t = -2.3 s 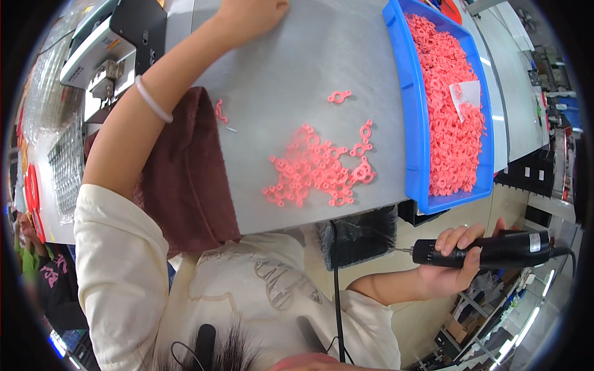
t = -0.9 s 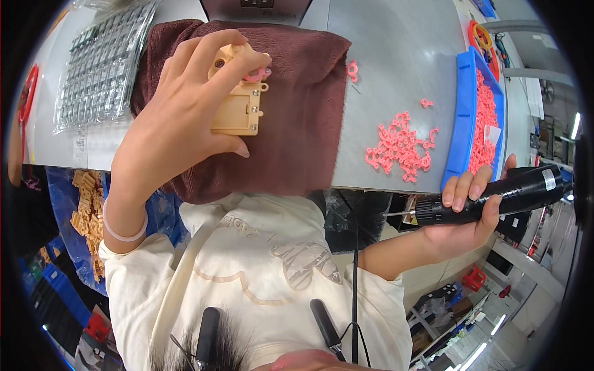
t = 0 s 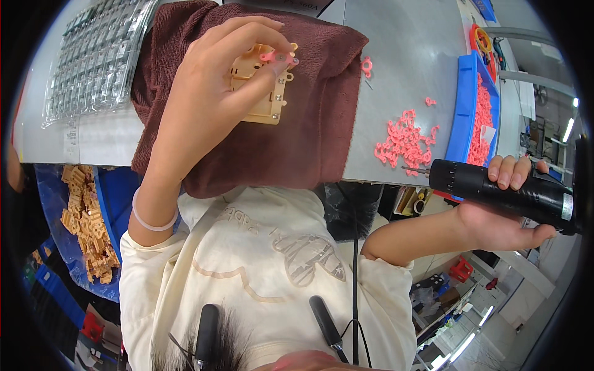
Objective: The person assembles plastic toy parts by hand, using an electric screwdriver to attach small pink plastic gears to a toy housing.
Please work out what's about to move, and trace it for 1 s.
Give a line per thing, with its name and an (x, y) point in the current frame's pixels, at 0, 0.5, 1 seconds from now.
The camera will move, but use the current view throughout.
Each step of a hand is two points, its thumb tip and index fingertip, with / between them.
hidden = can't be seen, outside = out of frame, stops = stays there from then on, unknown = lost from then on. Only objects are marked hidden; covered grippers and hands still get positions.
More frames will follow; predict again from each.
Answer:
black electric screwdriver: (503, 192) (491, 173) (450, 72)
left hand: (271, 65)/(280, 48) (273, 67)/(280, 52) (282, 71)/(287, 54)
right hand: (551, 245)/(543, 157) (557, 244)/(540, 150) (552, 88)/(533, 73)

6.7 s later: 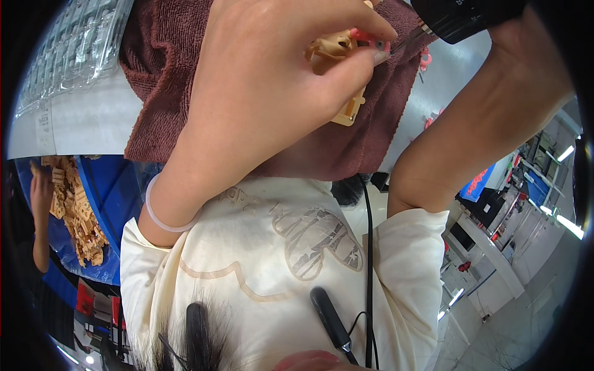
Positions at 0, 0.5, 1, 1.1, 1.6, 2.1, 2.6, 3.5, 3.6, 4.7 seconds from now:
black electric screwdriver: hidden hidden (512, 85) (512, 84) (516, 88) (523, 120) (520, 118) (517, 122) (515, 123) (511, 135)
beige plastic toy housing: (339, 70) (337, 69) (335, 65) (334, 64) (335, 63) (320, 8) (347, 83) (356, 89) (355, 69) (328, 44)
small pink plastic gear link: (371, 42) (372, 46) (375, 46) (374, 46) (373, 43) (364, 31) (374, 38) (392, 52) (374, 60) (340, 74)
left hand: (356, 65)/(378, 35) (358, 63)/(382, 36) (359, 68)/(383, 41) (357, 69)/(382, 42) (359, 63)/(388, 37) (368, 53)/(385, 41) (384, 37)/(399, 31) (380, 59)/(409, 35) (372, 51)/(410, 25) (328, 90)/(344, 60)

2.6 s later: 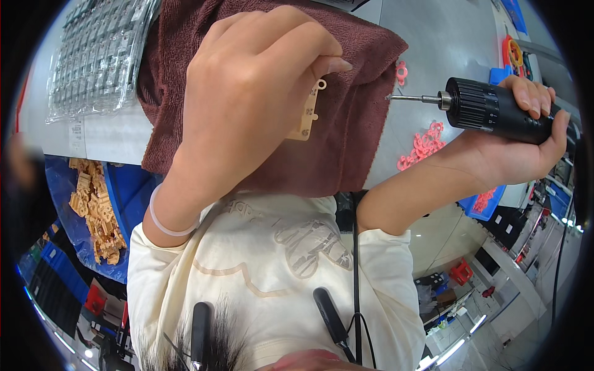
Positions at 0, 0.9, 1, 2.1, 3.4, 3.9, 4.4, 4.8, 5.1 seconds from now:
black electric screwdriver: (503, 111) (501, 117) (497, 119) (490, 131) (428, 180) (400, 190) (395, 189) (400, 197) (408, 192)
beige plastic toy housing: (306, 107) (312, 112) (309, 94) (245, 100) stops
small pink plastic gear link: (315, 64) (326, 73) (312, 84) (280, 100) (180, 169) (285, 207) (276, 209) (267, 208) (271, 208)
left hand: (324, 61)/(331, 52) (323, 81)/(332, 55) (315, 76)/(334, 45) (277, 115)/(277, 90) (127, 172)/(134, 144) (257, 203)/(243, 172) (261, 205)/(237, 170) (254, 205)/(246, 166) (257, 196)/(263, 170)
right hand: (561, 125)/(550, 105) (561, 127)/(551, 106) (558, 127)/(547, 103) (555, 144)/(547, 111) (397, 176)/(437, 90) (310, 213)/(355, 91) (300, 208)/(331, 90) (285, 211)/(331, 104) (285, 207)/(336, 116)

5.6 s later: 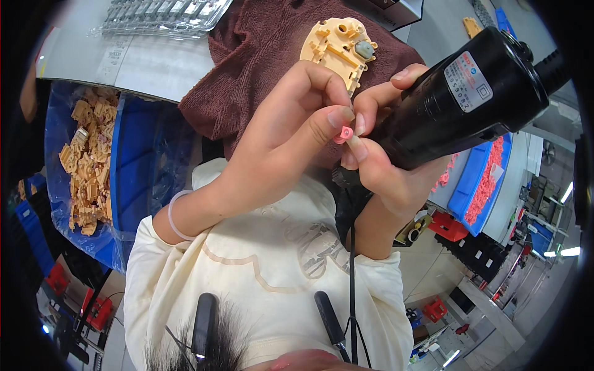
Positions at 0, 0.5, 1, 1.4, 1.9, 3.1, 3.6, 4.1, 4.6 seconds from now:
black electric screwdriver: (447, 109) (413, 90) (395, 105) (360, 94) (404, 149) (414, 164) (429, 160) (436, 163) (451, 145)
small pink plastic gear link: (344, 134) (318, 129) (325, 93) (250, 135) (187, 154) (229, 195) hidden hidden hidden
left hand: (345, 111)/(343, 103) (319, 104)/(317, 72) (300, 111)/(297, 106) (245, 146)/(233, 130) (205, 154)/(207, 134) (263, 203)/(254, 167) (325, 191)/(313, 159) (333, 191)/(318, 167) (354, 193)/(343, 164)
right hand: (345, 138)/(396, 66) (334, 127)/(376, 66) (343, 129)/(373, 72) (280, 140)/(320, 50) (355, 159)/(387, 84) (477, 182)/(435, 80) (494, 187)/(419, 94) (508, 203)/(426, 107) (486, 172)/(472, 78)

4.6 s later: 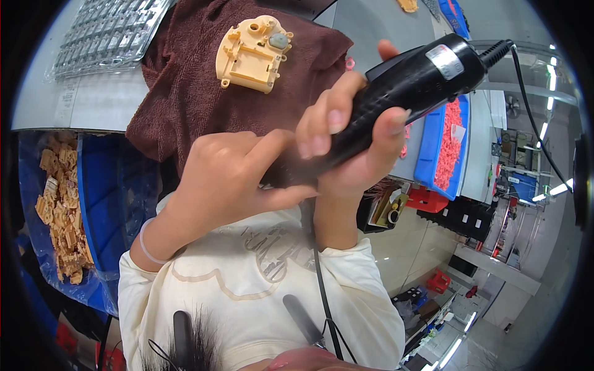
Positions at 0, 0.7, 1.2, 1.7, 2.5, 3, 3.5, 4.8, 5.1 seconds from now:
black electric screwdriver: (376, 107) (409, 94) (409, 90) (403, 80) (410, 75) (440, 31) outside outside (454, 12)
beige plastic toy housing: (252, 53) (252, 53) (256, 63) (257, 68) (264, 61) (267, 56) (273, 45) (259, 47) (267, 52)
small pink plastic gear link: hidden (255, 35) (277, 37) (282, 48) (279, 46) (285, 50) hidden (277, 52) (280, 52)
left hand: (299, 184)/(278, 157) (253, 44)/(274, 30) (270, 38)/(277, 29) (273, 50)/(279, 40) (274, 59)/(282, 39) (275, 63)/(271, 44) (277, 68)/(278, 42) (266, 63)/(272, 44) (266, 63)/(273, 43)
right hand: (420, 121)/(387, 36) (454, 96)/(435, 45) (454, 88)/(430, 43) (452, 71)/(422, 30) (467, 57)/(435, 22) (495, 18)/outside outside outside (512, 10)/(497, 3)

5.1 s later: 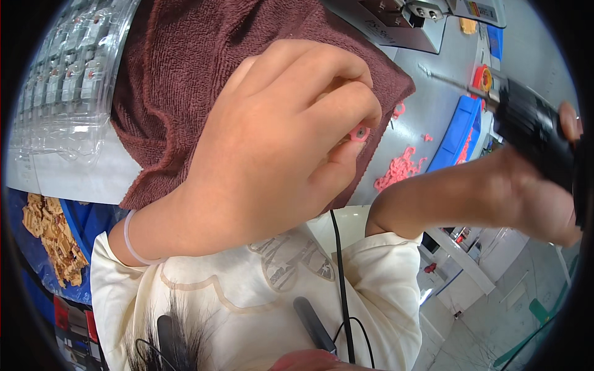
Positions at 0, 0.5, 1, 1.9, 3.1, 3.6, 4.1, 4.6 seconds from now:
black electric screwdriver: (534, 130) (481, 169) (476, 165) (481, 178) (472, 176) (464, 190) (475, 181) (483, 189)
beige plastic toy housing: (336, 116) (321, 135) (318, 135) hidden (320, 141) (322, 138) (324, 135) (323, 141)
small pink plastic gear link: (359, 134) (346, 125) (344, 124) hidden (347, 122) stops
small metal screw: (424, 70) (363, 132) (360, 128) (364, 125) (359, 127) (358, 125) (362, 121) (362, 118)
left hand: (332, 135)/(353, 116) (326, 134)/(358, 114) (318, 136)/(354, 118) unknown
right hand: (573, 194)/(570, 170) (553, 231)/(552, 199) (544, 232)/(544, 198) (539, 243)/(541, 221) (532, 245)/(530, 216) (522, 263)/(522, 222) (531, 253)/(531, 205) (508, 309)/(533, 227)

